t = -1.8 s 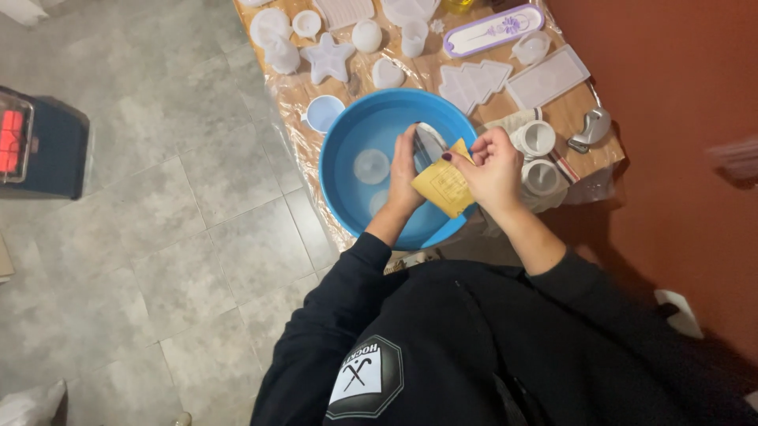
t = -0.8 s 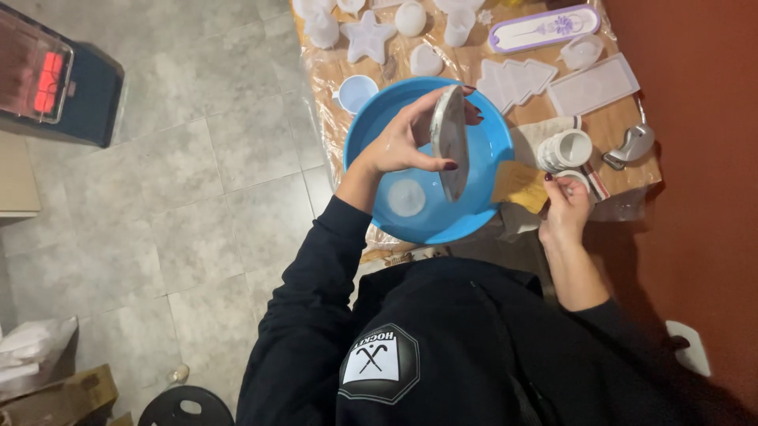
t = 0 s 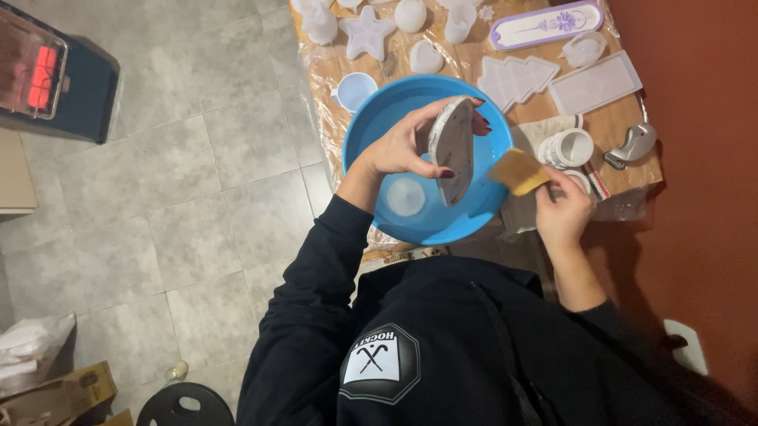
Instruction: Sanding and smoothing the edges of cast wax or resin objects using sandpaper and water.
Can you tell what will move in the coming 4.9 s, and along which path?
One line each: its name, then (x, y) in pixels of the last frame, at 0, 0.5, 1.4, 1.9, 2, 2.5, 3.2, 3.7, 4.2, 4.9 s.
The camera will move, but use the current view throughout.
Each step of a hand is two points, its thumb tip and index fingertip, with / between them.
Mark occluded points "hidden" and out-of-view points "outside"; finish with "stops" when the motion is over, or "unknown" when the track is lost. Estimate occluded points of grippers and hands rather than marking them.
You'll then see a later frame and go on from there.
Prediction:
white oblong cast tray: (452, 150) (456, 136) (423, 165) (426, 166) (426, 164) (434, 147) (469, 150) (470, 155) (477, 151) (473, 146)
black and yellow sandpaper sheet: (520, 173) (565, 158) (559, 178) (554, 188) (555, 188) (542, 181) (563, 175) (562, 177) (520, 153) (503, 166)
left hand: (447, 180)/(481, 104) (433, 132)/(477, 81) (436, 112)/(454, 130) (445, 129)/(446, 135) (445, 128)/(446, 134) (447, 113)/(447, 113) (462, 139)/(470, 113) (463, 144)/(466, 123) (459, 142)/(466, 125) (491, 170)/(462, 113)
right hand: (537, 184)/(549, 164) (584, 171)/(589, 168) (580, 181)/(579, 168) (577, 189)/(574, 179) (577, 190)/(572, 181) (560, 181)/(561, 168) (589, 164)/(589, 160) (584, 166)/(584, 161) (528, 153)/(522, 144) (507, 166)/(501, 145)

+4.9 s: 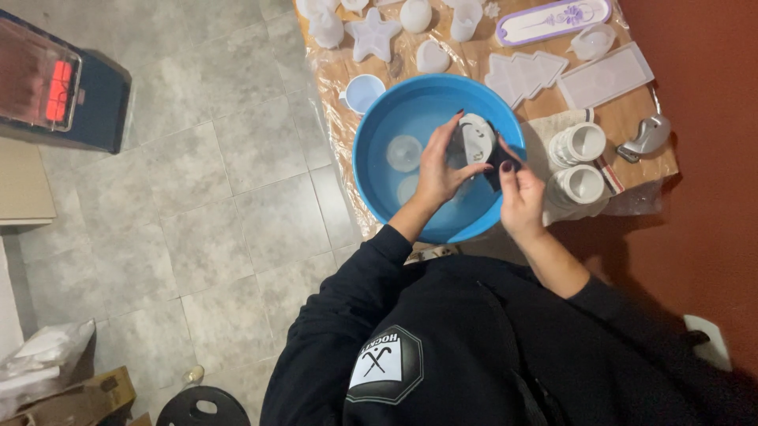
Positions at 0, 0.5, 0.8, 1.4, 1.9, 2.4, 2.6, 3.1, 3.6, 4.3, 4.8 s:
white oblong cast tray: (471, 144) (473, 147) (459, 138) (469, 144) (480, 149) (479, 150) (479, 151) (480, 153) (478, 163) (480, 166) (481, 181)
black and yellow sandpaper sheet: (502, 163) (501, 159) (502, 153) (501, 150) (509, 151) (507, 154) (502, 147) (504, 150) (495, 156) (498, 166) (482, 165)
left hand: (491, 168)/(459, 111) (491, 172)/(463, 117) (478, 161)/(448, 108) (492, 163)/(458, 105) (499, 165)/(470, 112) (495, 164)/(468, 110) (498, 168)/(466, 112) (501, 174)/(468, 111) (501, 182)/(475, 120) (487, 186)/(468, 135) (488, 198)/(481, 150)
right hand: (506, 164)/(500, 142) (504, 164)/(498, 145) (515, 162)/(508, 183) (513, 156)/(493, 156) (515, 165)/(510, 140) (516, 173)/(515, 142) (508, 167)/(510, 136) (513, 179)/(516, 146) (507, 171)/(497, 137) (499, 176)/(497, 145) (495, 179)/(483, 159)

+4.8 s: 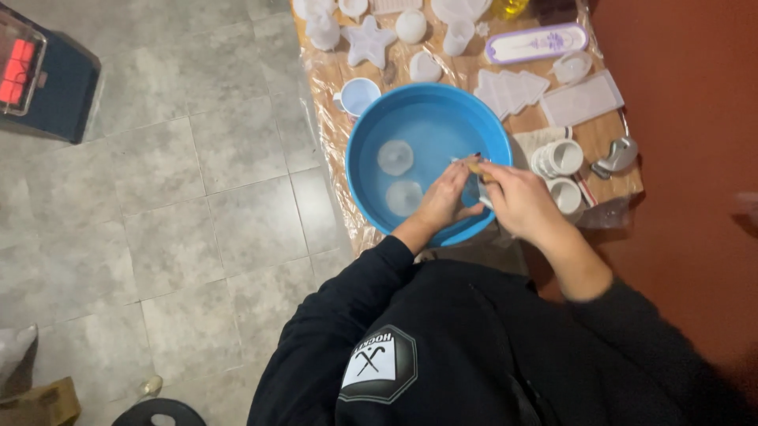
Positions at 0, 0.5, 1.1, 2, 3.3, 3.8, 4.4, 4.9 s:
white oblong cast tray: (476, 189) (483, 192) (449, 176) (438, 189) (448, 178) (438, 190) (450, 176) (456, 179)
black and yellow sandpaper sheet: (481, 173) (490, 177) (470, 158) (456, 173) (455, 177) (458, 173) (451, 182) (517, 135)
left hand: (482, 207)/(478, 159) (480, 210)/(475, 152) (459, 199)/(455, 144) (460, 201)/(453, 155) (458, 208)/(465, 176) (455, 208)/(460, 184) (456, 214)/(466, 188) (452, 203)/(472, 156)
right hand: (494, 187)/(482, 168) (497, 179)/(486, 167) (489, 183)/(483, 153) (458, 189)/(447, 166) (475, 190)/(449, 171) (460, 192)/(453, 175) (471, 187)/(452, 169) (524, 146)/(519, 124)

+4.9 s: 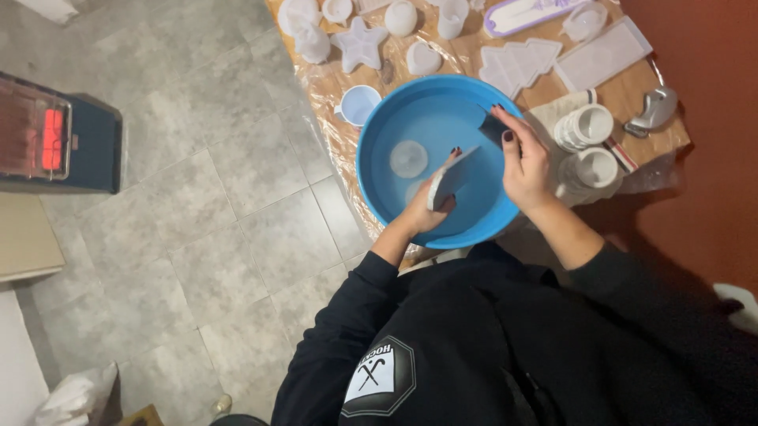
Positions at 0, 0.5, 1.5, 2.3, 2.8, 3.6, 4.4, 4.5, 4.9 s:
white oblong cast tray: (448, 180) (446, 183) (445, 181) (454, 165) (434, 186) (437, 188) (451, 175) (438, 188) (456, 171)
black and yellow sandpaper sheet: (495, 129) (496, 145) (440, 184) (432, 188) (443, 177) (444, 178) (439, 180) (445, 175) (441, 182)
left hand: (448, 204)/(459, 154) (449, 201)/(455, 156) (457, 212)/(459, 179) (454, 211)/(459, 186) (456, 202)/(453, 168) (458, 204)/(456, 169) (461, 205)/(463, 170) (462, 202)/(462, 176) (462, 206)/(462, 169)
right hand: (504, 139)/(494, 117) (494, 163)/(521, 99) (452, 193)/(439, 168) (451, 207)/(430, 196) (462, 187)/(434, 168) (465, 188)/(441, 162) (468, 188)/(437, 169) (468, 190)/(436, 174) (476, 194)/(440, 171)

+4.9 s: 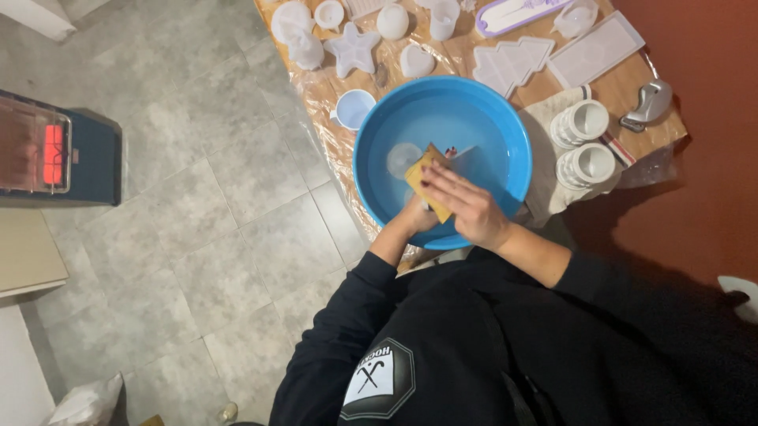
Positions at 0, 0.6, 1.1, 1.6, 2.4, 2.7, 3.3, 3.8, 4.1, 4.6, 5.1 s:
white oblong cast tray: (448, 170) (431, 190) (434, 189) (443, 188) (441, 187) (454, 180) (482, 179) (495, 187) stops
black and yellow sandpaper sheet: (431, 182) (433, 173) (436, 172) (442, 170) (441, 177) (499, 157) (500, 162) (494, 172) (497, 169) (503, 176) (505, 174)
left hand: (456, 205)/(453, 168) (457, 198)/(455, 168) (458, 199)/(460, 174) (465, 198)/(465, 176) (459, 208)/(465, 172) (458, 202)/(454, 139) (485, 194)/(463, 145) (490, 201)/(470, 148) (491, 199)/(472, 155) (491, 200)/(474, 158) (494, 204)/(477, 158)
right hand: (467, 193)/(429, 171) (460, 190)/(426, 180) (458, 188)/(429, 169) (459, 191)/(438, 166) (462, 186)/(444, 154) (514, 151)/(502, 133) (510, 146)/(509, 154) (497, 162)/(495, 156) (500, 159)/(503, 160) (499, 167)/(504, 169) (500, 162)/(507, 167)

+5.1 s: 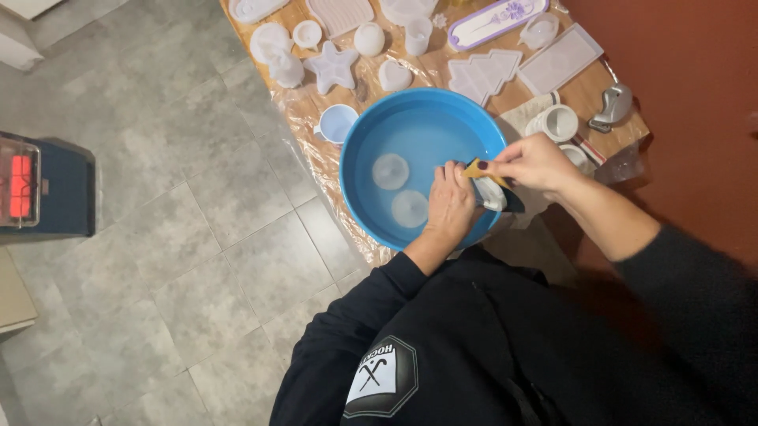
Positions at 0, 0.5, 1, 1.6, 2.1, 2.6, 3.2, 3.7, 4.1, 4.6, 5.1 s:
white oblong cast tray: (487, 193) (488, 199) (487, 197) (481, 196) (484, 200) (476, 194) (492, 166) (486, 169) (432, 164) (426, 184) (432, 171)
black and yellow sandpaper sheet: (491, 179) (496, 187) (493, 185) (485, 182) (488, 182) (546, 157) (552, 154) (541, 151) (457, 164) (434, 165) (440, 159)
left hand: (483, 208)/(465, 165) (475, 200)/(466, 167) (476, 209)/(467, 168) (479, 207)/(465, 169) (479, 209)/(467, 172) (476, 209)/(460, 160) (505, 189)/(480, 149) (478, 189)/(474, 143) (434, 175)/(425, 141) (429, 183)/(431, 151) (435, 177)/(432, 149)
right hand: (486, 167)/(493, 172) (492, 175)/(498, 181) (487, 171)/(495, 177) (480, 171)/(486, 172) (483, 173)/(490, 180) (571, 144)/(549, 137) (563, 144)/(546, 130) (553, 147)/(546, 137) (459, 170)/(455, 146) (447, 175)/(434, 151) (458, 181)/(437, 154)

